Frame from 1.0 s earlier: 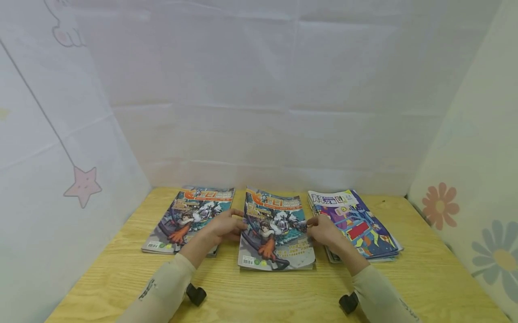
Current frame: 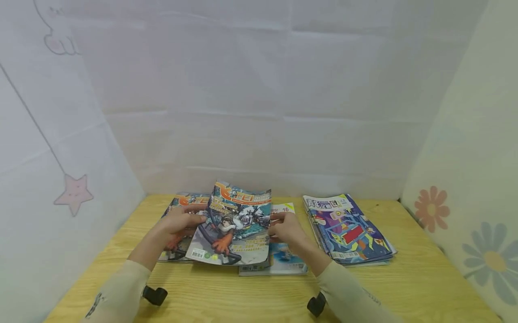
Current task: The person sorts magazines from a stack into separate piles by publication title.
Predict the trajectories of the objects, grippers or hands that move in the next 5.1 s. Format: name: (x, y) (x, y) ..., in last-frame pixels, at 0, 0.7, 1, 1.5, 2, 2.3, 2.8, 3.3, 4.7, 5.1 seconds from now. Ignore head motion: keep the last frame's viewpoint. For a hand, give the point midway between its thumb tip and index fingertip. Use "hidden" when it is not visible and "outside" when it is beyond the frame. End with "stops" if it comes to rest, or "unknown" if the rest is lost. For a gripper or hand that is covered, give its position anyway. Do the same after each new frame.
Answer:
white magazine with red title: (282, 240) (282, 240) (282, 240) (282, 240) (282, 240) (282, 240) (282, 240) (282, 240) (268, 228) (282, 206)

